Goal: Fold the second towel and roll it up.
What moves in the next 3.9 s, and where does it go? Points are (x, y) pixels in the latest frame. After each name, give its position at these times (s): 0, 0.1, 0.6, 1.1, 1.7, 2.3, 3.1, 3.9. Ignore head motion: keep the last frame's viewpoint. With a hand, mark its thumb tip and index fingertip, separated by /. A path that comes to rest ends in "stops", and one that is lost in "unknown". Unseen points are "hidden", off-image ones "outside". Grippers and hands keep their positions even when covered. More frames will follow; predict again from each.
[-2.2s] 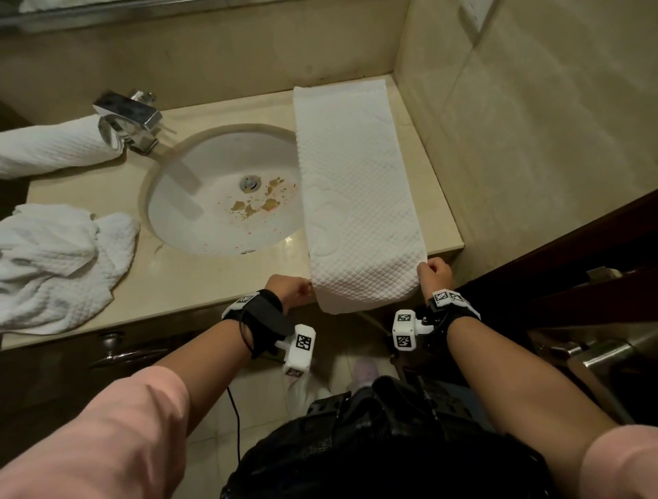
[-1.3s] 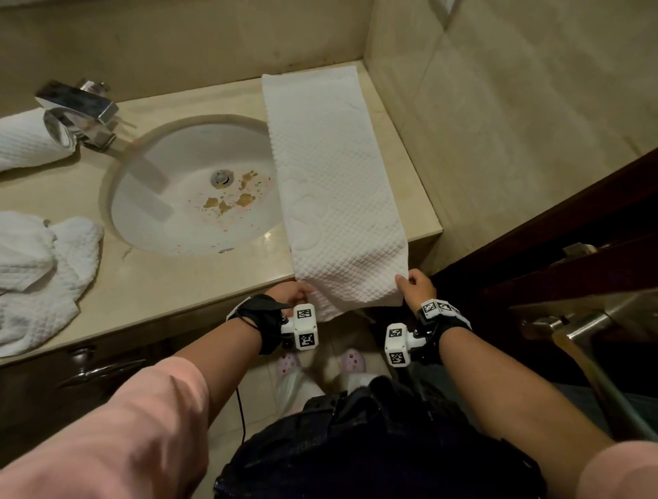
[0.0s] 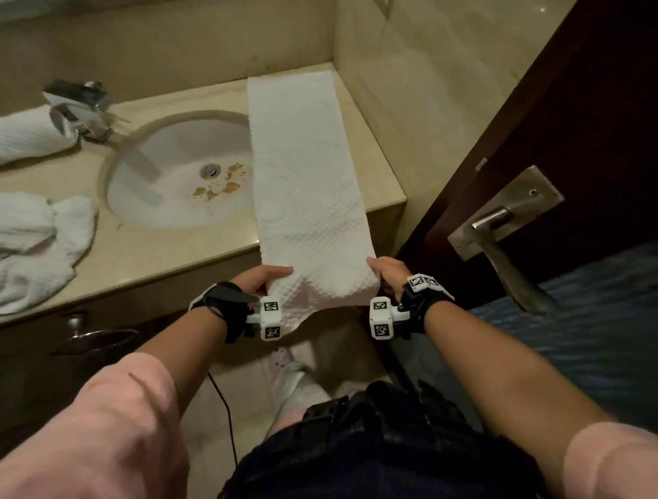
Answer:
white textured towel: (306, 193) (310, 196) (315, 210) (309, 210) stops
left hand: (295, 273)/(299, 275) (292, 272)/(287, 273) (303, 294)/(307, 295) (301, 303)/(304, 306) (285, 295)/(271, 314) (290, 306)/(279, 322) (282, 319)/(274, 334) (261, 330)/(267, 327)
right hand: (365, 259)/(364, 270) (364, 261)/(365, 272) (369, 283)/(371, 290) (377, 297)/(378, 305) (386, 290)/(389, 304) (383, 299)/(384, 306) (380, 308)/(388, 307) (386, 316)/(376, 317)

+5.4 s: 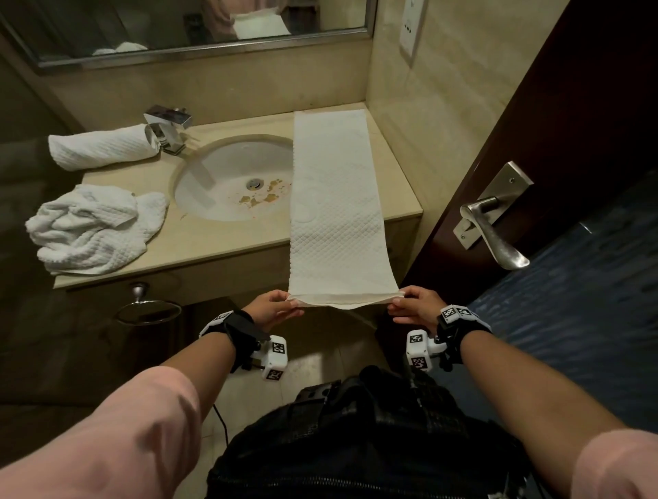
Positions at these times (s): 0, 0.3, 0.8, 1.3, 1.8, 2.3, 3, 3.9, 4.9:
white textured towel: (337, 209) (336, 211) (337, 212) (338, 213) (341, 202) (337, 181) (336, 179) (336, 179) (335, 185)
left hand: (295, 305)/(294, 301) (294, 307)/(299, 305) (298, 313)/(294, 310) (300, 323)/(300, 324) (296, 244)/(295, 240) (300, 233)/(299, 230) (304, 226)/(296, 233) (307, 225)/(296, 231) (307, 266)/(306, 264)
right hand: (394, 303)/(393, 297) (395, 311)/(392, 305) (388, 309)/(393, 307) (394, 317)/(394, 313) (391, 309)/(385, 309) (381, 233)/(384, 231) (382, 226)/(383, 230) (383, 228)/(389, 237) (375, 218)/(383, 222)

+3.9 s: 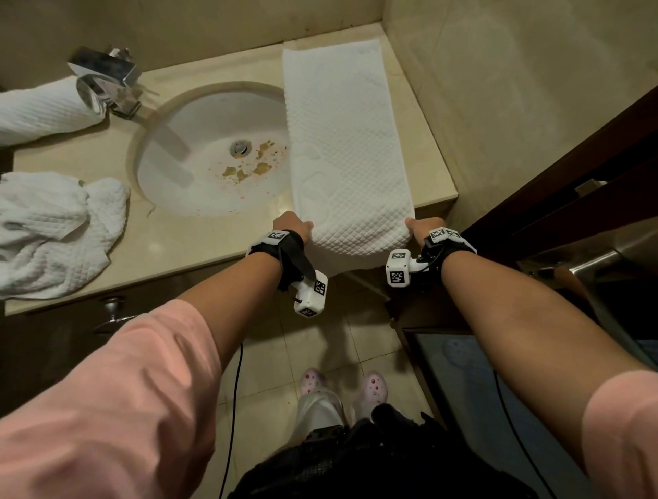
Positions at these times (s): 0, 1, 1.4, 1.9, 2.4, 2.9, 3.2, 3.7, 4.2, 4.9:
white textured towel: (345, 156) (345, 166) (344, 171) (342, 191) (344, 193) (345, 213) (346, 220) (345, 231) (347, 228) (348, 225)
left hand: (309, 223)/(296, 229) (311, 270)/(310, 264) (340, 271)/(343, 271) (318, 246)/(336, 255) (330, 252)/(344, 258) (293, 258)/(307, 274) (307, 296)/(312, 300) (298, 324)/(305, 322) (305, 339)/(313, 338) (294, 343)/(299, 341)
right hand: (406, 222)/(413, 231) (399, 213)/(407, 214) (405, 209)/(402, 219) (399, 232)/(387, 239) (388, 274)/(385, 268) (415, 276)/(412, 288) (410, 294)/(414, 289) (413, 327)/(409, 332) (414, 346)/(415, 347) (416, 343)/(420, 342)

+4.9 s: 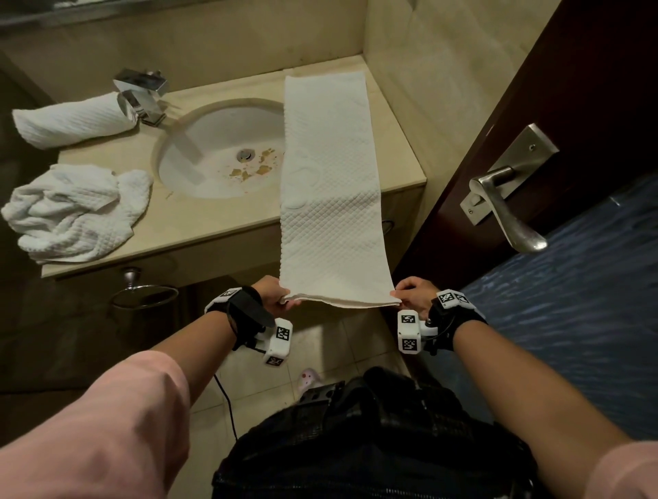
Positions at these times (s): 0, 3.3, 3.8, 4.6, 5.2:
white textured towel: (331, 192) (325, 173) (325, 169) stops
left hand: (287, 294)/(291, 293) (337, 260)/(334, 251) (340, 263)/(336, 261) (344, 263)/(336, 245) (326, 250)/(325, 243)
right hand: (392, 295)/(395, 292) (383, 245)/(382, 247) (353, 267)/(350, 245) (350, 258)/(351, 248) (348, 244)/(349, 238)

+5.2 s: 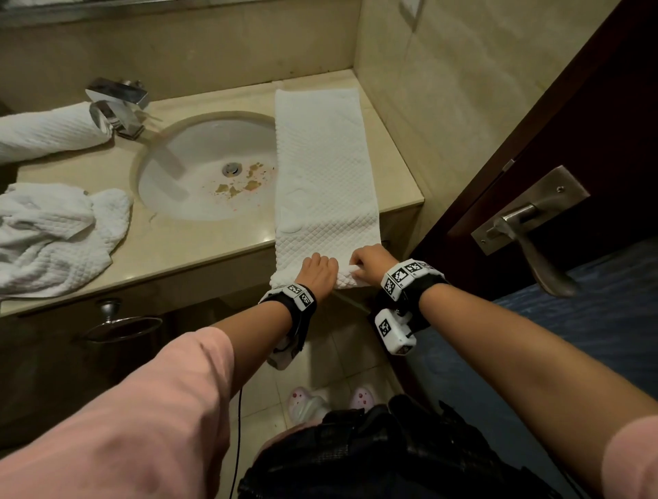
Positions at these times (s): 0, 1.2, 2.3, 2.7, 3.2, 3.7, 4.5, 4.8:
white textured towel: (325, 190) (323, 186) (322, 177) (320, 172) (325, 167) stops
left hand: (329, 276)/(327, 268) (325, 264)/(325, 272) (326, 247)/(328, 235) (329, 253)/(326, 239) (324, 241)/(322, 222) (330, 244)/(319, 236) (329, 250)/(323, 226) (319, 235)/(319, 224)
right hand: (352, 270)/(352, 263) (354, 265)/(345, 253) (345, 245)/(346, 244) (346, 251)/(342, 232) (352, 231)/(348, 230) (348, 239)/(343, 215) (347, 235)/(345, 230) unknown

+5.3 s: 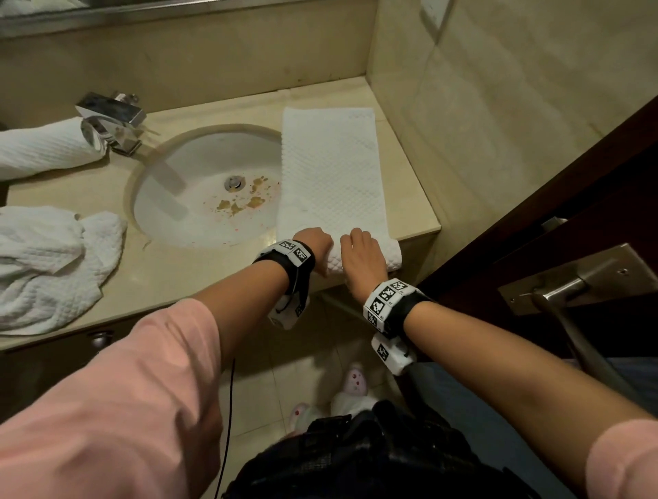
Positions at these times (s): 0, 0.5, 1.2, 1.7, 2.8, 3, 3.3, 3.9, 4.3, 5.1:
white textured towel: (333, 191) (331, 185) (333, 181) (333, 180) (333, 178) (341, 181) (342, 180) stops
left hand: (329, 274)/(319, 256) (327, 267)/(323, 245) (320, 250)/(315, 242) (319, 248)/(317, 238) (327, 234)/(329, 234) (328, 246)/(330, 244) (330, 242)/(331, 235) (331, 232)/(335, 225) (336, 233)/(343, 209) (342, 232)/(342, 195)
right hand: (359, 273)/(349, 250) (353, 242)/(348, 242) (350, 245)/(346, 228) (364, 253)/(354, 242) unknown

